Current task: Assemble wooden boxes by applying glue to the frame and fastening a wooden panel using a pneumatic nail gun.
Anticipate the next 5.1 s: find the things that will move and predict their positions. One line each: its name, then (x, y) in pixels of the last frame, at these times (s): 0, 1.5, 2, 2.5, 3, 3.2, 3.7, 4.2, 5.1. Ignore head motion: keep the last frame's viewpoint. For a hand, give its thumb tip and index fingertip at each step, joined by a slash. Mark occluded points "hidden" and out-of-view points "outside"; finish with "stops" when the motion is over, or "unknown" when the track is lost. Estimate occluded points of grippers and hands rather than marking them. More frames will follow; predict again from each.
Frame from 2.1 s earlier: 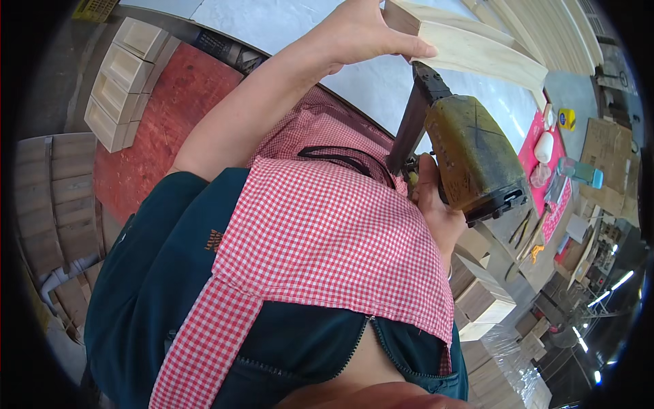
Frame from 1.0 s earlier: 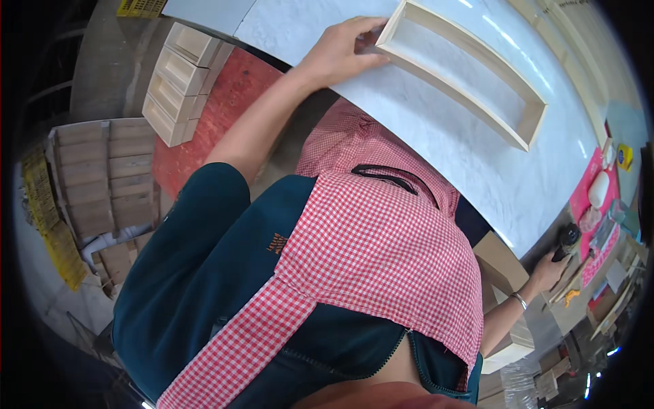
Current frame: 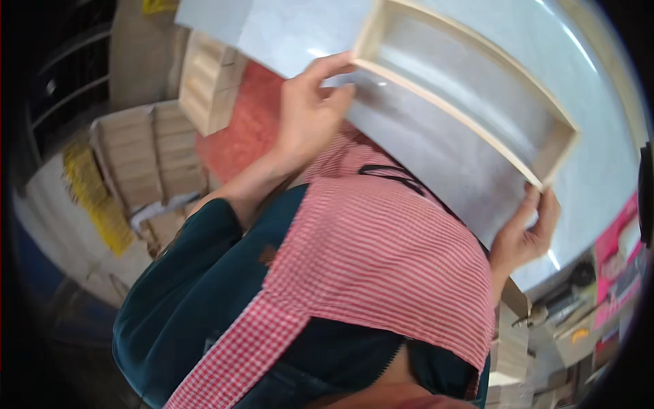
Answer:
rectangular wooden box frame: (470, 87) (467, 72) stops
white glue bottle with red nozzle: (628, 233) (633, 220) (582, 146) (426, 119) (437, 96) (445, 72) (487, 70) (565, 156) (583, 220)
left hand: (345, 95)/(351, 60) (423, 116)/(440, 108) (432, 146)/(446, 129) (439, 154)/(449, 128) (439, 152)/(451, 128) (439, 153)/(450, 129) (437, 152)/(449, 128) (432, 151)/(443, 125) (427, 145)/(436, 124)
right hand: (532, 190)/(541, 179) (639, 223)/(636, 228) (592, 174)/(605, 155) (438, 125)/(486, 89) (444, 98)/(490, 66) (452, 72)/(498, 44) (484, 73)/(536, 56) (565, 153)/(601, 159) (583, 219)/(606, 232)

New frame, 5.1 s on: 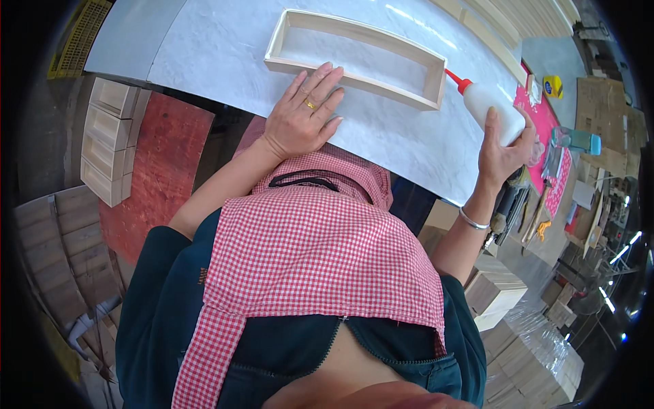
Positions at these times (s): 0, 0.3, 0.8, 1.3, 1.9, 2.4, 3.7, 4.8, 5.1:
white glue bottle with red nozzle: (492, 111) (486, 137) (368, 80) (372, 80) (458, 130) (488, 153) (532, 122) stops
flat wooden panel: hidden hidden hidden hidden hidden hidden (498, 295) (327, 87) (335, 59)
left hand: (336, 117)/(341, 93) (334, 116)/(343, 91) (341, 119)/(346, 102) (344, 118)/(343, 104) (338, 118)/(338, 105) (336, 116)/(338, 104) (313, 115)/(324, 100) (257, 40)/(267, 21) (254, 36)/(263, 30)
right hand: (491, 109)/(514, 108) (487, 139)/(512, 134) (363, 86)/(397, 62) (360, 80)/(397, 56) (457, 130)/(483, 123) (489, 151)/(509, 149) (512, 288)/(500, 303) (386, 161)/(393, 112) (403, 102)/(421, 61)

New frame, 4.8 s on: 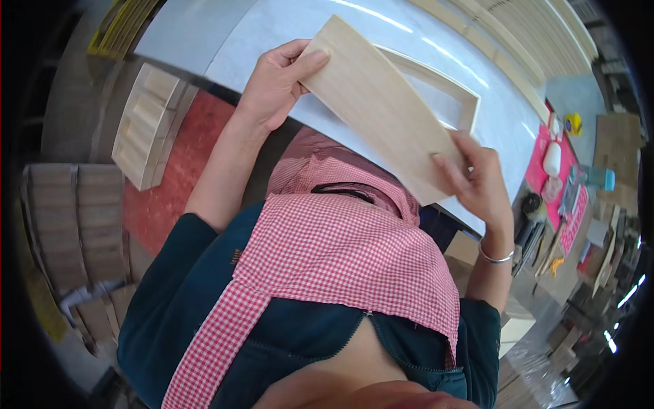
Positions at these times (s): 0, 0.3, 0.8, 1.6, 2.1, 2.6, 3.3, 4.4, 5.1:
rectangular wooden box frame: (434, 94) (434, 94) (434, 94) (434, 94) (434, 94) (434, 94) (412, 112) (451, 101) (432, 102)
flat wooden panel: (380, 110) (389, 87) (397, 77) (404, 79) (400, 81) (401, 81) (410, 85) (417, 86) (412, 90)
left hand: (323, 59)/(331, 43) (319, 55)/(325, 50) (326, 42)/(337, 39) (330, 81)/(325, 66) (329, 80)/(324, 70) (324, 80)/(319, 71) (317, 80)/(315, 70) (432, 132)/(443, 107) (439, 131)/(447, 109)
right hand: (425, 180)/(432, 139) (442, 130)/(460, 96) (462, 135)/(473, 107) (457, 125)/(466, 82) (450, 124)/(457, 86) (459, 115)/(467, 94) (469, 144)/(469, 142) (469, 108)/(473, 102) (523, 212)/(535, 214)

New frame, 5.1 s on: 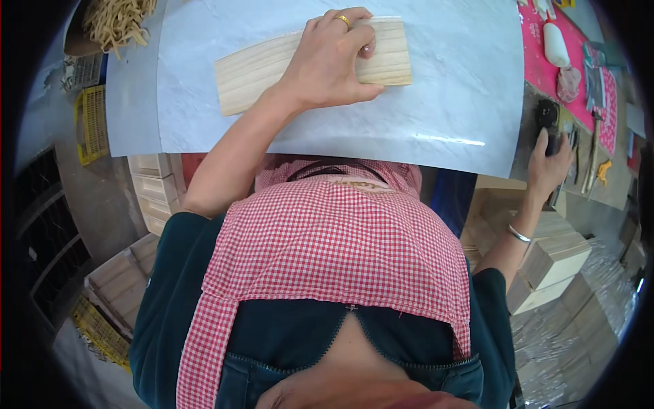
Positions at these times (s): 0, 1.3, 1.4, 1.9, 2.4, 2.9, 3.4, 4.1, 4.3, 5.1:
rectangular wooden box frame: (312, 80) (308, 99) (309, 99) (312, 106) (313, 110) (315, 130) (290, 122) (350, 77) (353, 73) (379, 45)
pneumatic nail gun: (549, 123) (494, 113) (495, 111) (502, 99) (503, 97) (492, 99) (503, 111) (479, 98) (485, 96) (452, 86)
flat wooden panel: (312, 63) (313, 79) (315, 80) (318, 85) (320, 91) (323, 112) (299, 104) (363, 58) (366, 55) (402, 31)
left hand: (375, 84)/(363, 57) (397, 93)/(382, 54) (398, 93)/(383, 56) (401, 102)/(387, 67) (402, 108)/(390, 80) (401, 125)/(392, 89) (266, 141)/(253, 111) (337, 100)/(324, 70) (339, 101)/(326, 70) (366, 93)/(355, 34)
right hand: (541, 129)/(558, 128) (471, 153)/(484, 159) unknown

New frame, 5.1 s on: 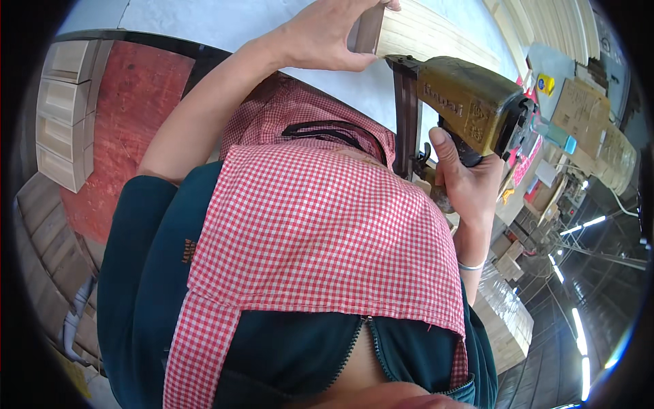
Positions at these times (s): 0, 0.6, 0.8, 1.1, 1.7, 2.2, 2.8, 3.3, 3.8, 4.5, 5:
rectangular wooden box frame: (424, 43) (423, 41) (425, 37) (423, 31) (400, 39) (400, 40) (420, 54) (403, 54) (404, 53) outside (95, 40)
pneumatic nail gun: (462, 102) (425, 103) (371, 126) (342, 66) outside outside hidden outside outside (496, 158) (477, 167)
flat wooden panel: (434, 39) (434, 32) (437, 25) (435, 21) (411, 43) (408, 45) (428, 63) (409, 59) (407, 58) outside (66, 87)
left hand: (371, 62)/(392, 14) (370, 66)/(402, 0) (367, 71)/outside (363, 66)/outside (363, 35)/outside (365, 40)/outside (398, 62)/(408, 25) (393, 63)/(410, 37) (394, 62)/(411, 37) outside (95, 91)/(91, 75)
right hand: (431, 135)/(444, 119) (432, 129)/(450, 113) (430, 129)/(451, 109) (424, 122)/(446, 102) (444, 53)/(460, 52) (444, 49)/(458, 57) (498, 81)/(503, 96) (490, 82)/(493, 92) (488, 79)/(490, 95) (476, 163)/(493, 161) (484, 147)/(489, 150)

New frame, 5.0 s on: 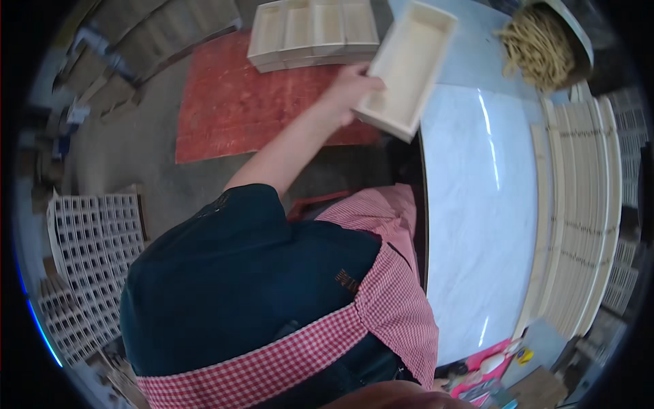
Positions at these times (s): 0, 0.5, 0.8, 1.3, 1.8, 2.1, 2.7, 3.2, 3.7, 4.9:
rectangular wooden box frame: (407, 70) (318, 25) (342, 25) outside (358, 8) stops
flat wooden panel: (407, 72) (319, 22) (346, 20) hidden hidden hidden hidden (360, 15) stops
long grooved wooden strip: (542, 230) (542, 230) (542, 230) (542, 230) (536, 210) (541, 212) (529, 222) (496, 236) stops
left hand: (373, 88)/(374, 72) (310, 27)/(309, 24) (337, 23)/(337, 18) (316, 13)/(317, 8) (425, 3)/outside (536, 120)/(557, 135) (490, 143)/(497, 149) (488, 188)/(496, 180) (488, 202)/(498, 182) (457, 205)/(503, 189)
right hand: (451, 378)/(451, 382) (485, 357)/(488, 364) (478, 363)/(485, 368) (497, 307)/(509, 307) (517, 302)/(530, 291) (517, 311)/(524, 307) (501, 293)/(508, 288) (471, 248)/(484, 254) (475, 237)/(484, 246) (462, 208)/(474, 207)

